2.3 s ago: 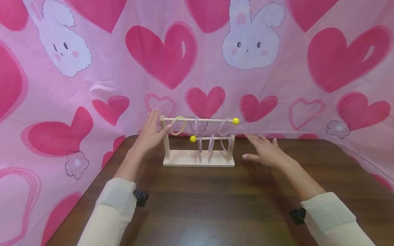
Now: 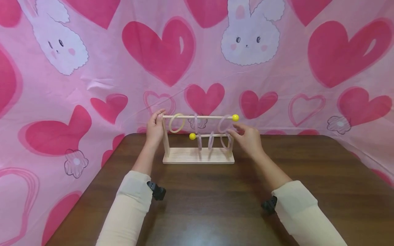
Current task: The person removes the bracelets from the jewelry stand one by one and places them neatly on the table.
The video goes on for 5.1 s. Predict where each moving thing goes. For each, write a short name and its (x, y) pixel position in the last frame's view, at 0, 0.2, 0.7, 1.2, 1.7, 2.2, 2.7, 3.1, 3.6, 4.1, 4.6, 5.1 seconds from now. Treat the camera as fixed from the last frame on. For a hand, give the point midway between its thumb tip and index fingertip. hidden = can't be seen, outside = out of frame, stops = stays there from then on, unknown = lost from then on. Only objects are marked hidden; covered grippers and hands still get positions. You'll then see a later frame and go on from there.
pale purple bangle: (226, 124) (226, 124) (226, 125) (230, 124) (230, 124) (233, 122) (239, 121) (241, 121) (245, 121) (250, 119) (245, 118) (233, 120)
right hand: (231, 128) (226, 129) (221, 133) (227, 130) (236, 125) (240, 124) (245, 124) (247, 124) (251, 123) (256, 122) (252, 121) (241, 123)

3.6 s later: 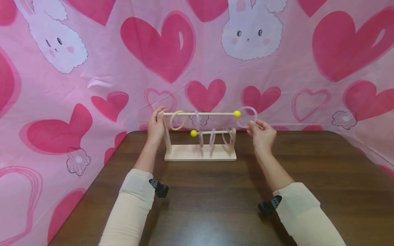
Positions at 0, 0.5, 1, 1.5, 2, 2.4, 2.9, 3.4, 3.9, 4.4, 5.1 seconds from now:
pale purple bangle: (247, 118) (252, 115) (247, 114) (235, 117) (225, 122) (216, 129) (202, 147) (196, 165) (198, 181) (198, 187) (197, 186)
right hand: (253, 120) (258, 119) (254, 117) (242, 120) (233, 125) (225, 130) (210, 145) (203, 161) (202, 177) (204, 182) (203, 181)

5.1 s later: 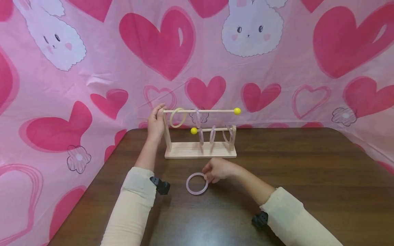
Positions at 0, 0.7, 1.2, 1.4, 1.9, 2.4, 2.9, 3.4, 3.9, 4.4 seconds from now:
right hand: (203, 178) (204, 178) (204, 164) (204, 153) (206, 132) (204, 120) (200, 121) (199, 125) (202, 123) (205, 121)

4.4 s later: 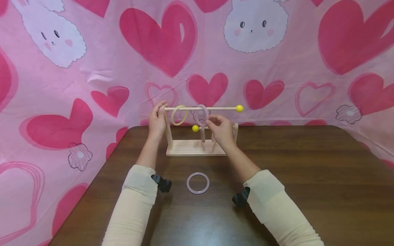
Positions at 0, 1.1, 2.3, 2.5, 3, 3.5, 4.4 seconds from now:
pale purple bangle: (203, 115) (212, 112) (226, 110) (229, 111) (234, 111) (242, 112) (257, 111)
right hand: (207, 119) (217, 117) (231, 116) (233, 116) (239, 116) (246, 117) (262, 117)

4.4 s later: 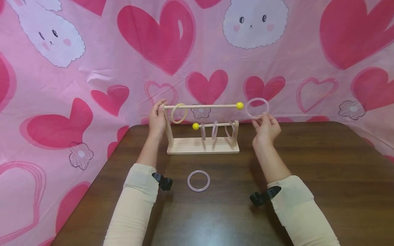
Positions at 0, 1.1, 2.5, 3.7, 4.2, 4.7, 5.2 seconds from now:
pale purple bangle: (257, 108) (255, 110) (226, 141) (222, 162) (223, 171) stops
right hand: (263, 114) (261, 111) (231, 136) (227, 155) (227, 163) stops

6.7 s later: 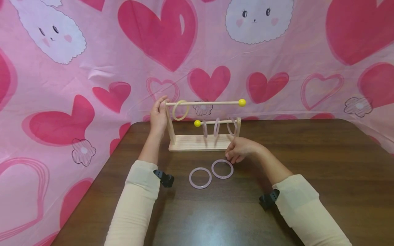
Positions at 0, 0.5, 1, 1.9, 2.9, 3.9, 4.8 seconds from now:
right hand: (227, 157) (221, 154) (211, 140) (188, 122) (181, 118) (177, 116) (174, 121)

